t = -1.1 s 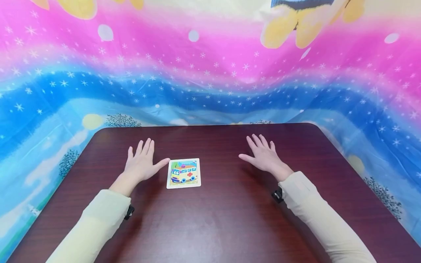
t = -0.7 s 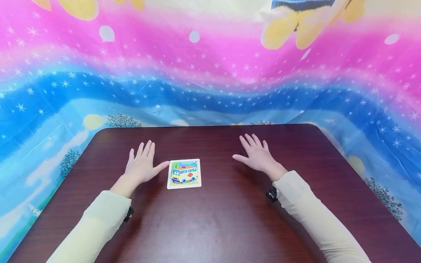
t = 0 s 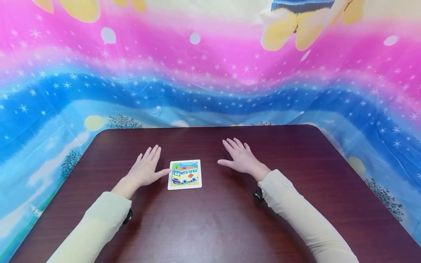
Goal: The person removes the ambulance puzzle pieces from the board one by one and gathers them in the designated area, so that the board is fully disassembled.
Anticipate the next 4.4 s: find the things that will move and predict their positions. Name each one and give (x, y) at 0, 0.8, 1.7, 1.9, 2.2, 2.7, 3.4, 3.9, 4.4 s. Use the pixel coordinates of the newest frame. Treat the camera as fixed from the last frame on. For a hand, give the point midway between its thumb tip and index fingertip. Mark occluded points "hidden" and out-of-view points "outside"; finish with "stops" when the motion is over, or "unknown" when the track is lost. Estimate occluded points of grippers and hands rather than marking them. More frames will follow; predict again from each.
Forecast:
square wooden ambulance puzzle board: (185, 175) (185, 175) (185, 175) (186, 175) (193, 175) (206, 175) (219, 176) stops
right hand: (223, 151) (204, 164) unknown

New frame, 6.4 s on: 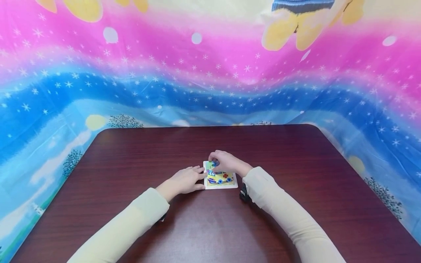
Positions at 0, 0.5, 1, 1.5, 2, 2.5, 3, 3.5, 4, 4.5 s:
green corner puzzle piece: (210, 166) (212, 165) (227, 159) (242, 160) (242, 162) stops
right hand: (212, 168) (214, 166) (231, 160) (246, 161) (247, 163) (247, 163) (245, 159) (233, 159) (224, 165) (219, 169)

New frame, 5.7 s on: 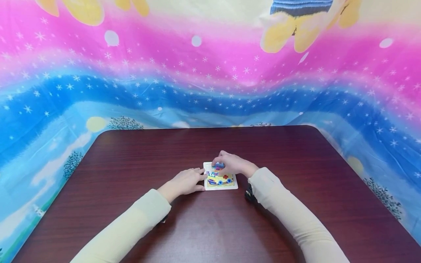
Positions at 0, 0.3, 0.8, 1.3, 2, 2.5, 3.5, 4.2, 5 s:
blue and pink edge puzzle piece: (218, 166) (219, 166) (219, 165) (219, 165) (220, 165) (230, 159) (254, 160) stops
right hand: (217, 172) (217, 172) (218, 170) (220, 168) (222, 167) (233, 161) (257, 161) stops

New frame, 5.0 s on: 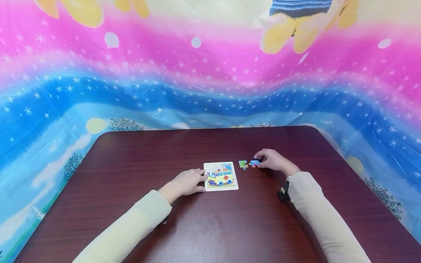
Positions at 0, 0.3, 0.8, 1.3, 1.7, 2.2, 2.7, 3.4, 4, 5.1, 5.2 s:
blue and orange corner puzzle piece: (228, 167) (228, 167) (228, 167) (228, 167) (228, 167) (228, 167) (229, 167) (228, 167) (228, 167) (239, 159) (242, 158)
right hand: (258, 163) (253, 159) (239, 160) (230, 165) (227, 170) (226, 173) (227, 173) (227, 169) (228, 169) (242, 160) (244, 160)

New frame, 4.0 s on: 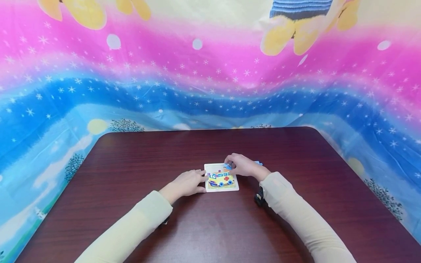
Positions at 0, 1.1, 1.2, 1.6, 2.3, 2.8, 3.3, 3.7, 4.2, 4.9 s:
blue and orange corner puzzle piece: (228, 167) (239, 160) (243, 159) (257, 158) (267, 163) stops
right hand: (228, 169) (242, 161) (245, 160) (260, 159) (270, 163) (270, 164) (271, 163) (263, 159) (240, 161) (216, 177)

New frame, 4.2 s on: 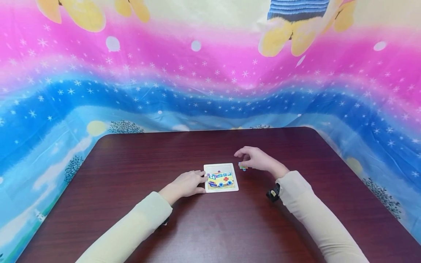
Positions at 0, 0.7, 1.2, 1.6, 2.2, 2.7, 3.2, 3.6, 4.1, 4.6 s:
ambulance windshield puzzle piece: (212, 177) (212, 177) (212, 177) (212, 177) (212, 176) (212, 176) (212, 176) (212, 175) (221, 173) (236, 172)
right hand: (239, 161) (215, 178) (214, 180) (215, 180) (214, 179) (215, 179) (214, 178) (215, 177) (225, 173) (239, 174)

